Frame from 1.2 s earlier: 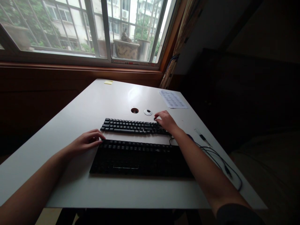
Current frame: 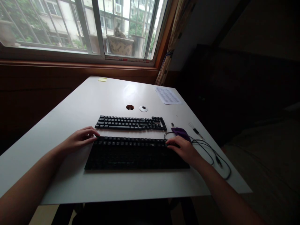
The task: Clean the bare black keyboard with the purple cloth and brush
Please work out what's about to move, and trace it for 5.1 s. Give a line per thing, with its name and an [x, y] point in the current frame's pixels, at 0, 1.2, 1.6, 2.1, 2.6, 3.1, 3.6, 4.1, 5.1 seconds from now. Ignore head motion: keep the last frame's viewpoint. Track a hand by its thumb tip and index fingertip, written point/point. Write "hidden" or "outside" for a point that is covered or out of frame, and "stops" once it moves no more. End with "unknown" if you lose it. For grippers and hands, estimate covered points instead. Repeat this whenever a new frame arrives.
right hand: [170, 146]/[168, 144] [169, 147]/[165, 145] [173, 149]/[169, 145] [160, 161]/[159, 149] [159, 160]/[160, 147] [159, 159]/[161, 146] [162, 157]/[164, 146] [164, 157]/[166, 145] [158, 158]/[157, 146]

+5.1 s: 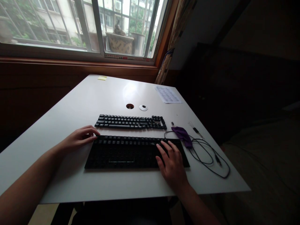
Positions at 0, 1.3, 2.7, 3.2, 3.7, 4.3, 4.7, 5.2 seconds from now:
black keycap: [153, 117] [153, 117] [153, 117] [152, 115] [152, 115] [153, 114] [170, 125] [175, 141]
right hand: [158, 157]/[157, 145] [155, 156]/[153, 146] [159, 118]/[156, 116] [157, 116]/[154, 115] [154, 114]/[152, 113] [154, 114]/[152, 111] [170, 127]/[171, 122] [176, 144]/[176, 140]

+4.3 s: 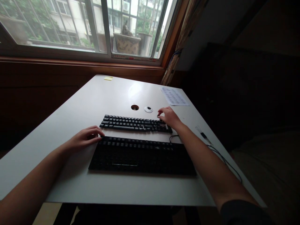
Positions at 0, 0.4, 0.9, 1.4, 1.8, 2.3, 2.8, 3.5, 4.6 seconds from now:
black keycap: [158, 116] [176, 130] [181, 147] [182, 149] [183, 146] [181, 146] [177, 148] stops
right hand: [159, 117]/[158, 114] [176, 131]/[178, 126] [182, 150]/[183, 145] [184, 151]/[184, 146] [184, 148]/[185, 144] [182, 148]/[184, 144] [179, 149]/[179, 146] [180, 152]/[176, 149] [174, 165]/[178, 152]

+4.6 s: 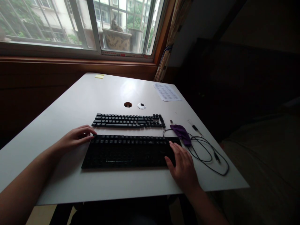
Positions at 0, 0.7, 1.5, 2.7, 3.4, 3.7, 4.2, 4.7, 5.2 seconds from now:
right hand: [166, 157]/[170, 145] [167, 158]/[169, 145] [169, 157]/[169, 145] [169, 157]/[169, 145] [168, 157]/[169, 146] [169, 157]/[169, 146] [166, 126]/[163, 121] [160, 117]/[156, 115] [159, 113]/[155, 111]

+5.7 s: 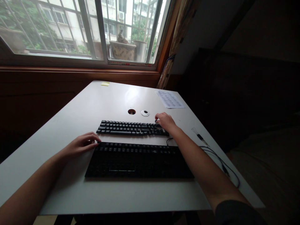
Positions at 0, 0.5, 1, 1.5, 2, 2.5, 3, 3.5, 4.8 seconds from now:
black keycap: [157, 121] [157, 121] [155, 121] [164, 129] [178, 150] stops
right hand: [158, 121]/[156, 119] [158, 120]/[157, 120] [156, 120]/[155, 120] [167, 130]/[164, 129] [182, 152]/[179, 150] [182, 153]/[179, 151] [182, 153]/[178, 152] [181, 154]/[176, 152] [177, 168]/[179, 155]

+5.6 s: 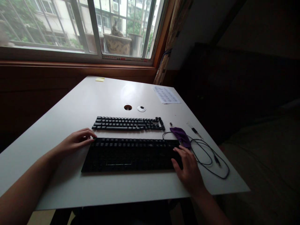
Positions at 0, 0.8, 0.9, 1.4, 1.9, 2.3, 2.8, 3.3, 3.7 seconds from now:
left hand: [93, 140]/[96, 139] [92, 140]/[95, 139] [93, 140]/[95, 139] [93, 140]/[96, 139] [93, 140]/[96, 139] [92, 140]/[96, 139] [96, 143]/[102, 141] [98, 150]/[104, 153] [91, 139]/[96, 137]
right hand: [173, 160]/[174, 148] [173, 160]/[175, 148] [173, 160]/[175, 147] [170, 162]/[169, 149] stops

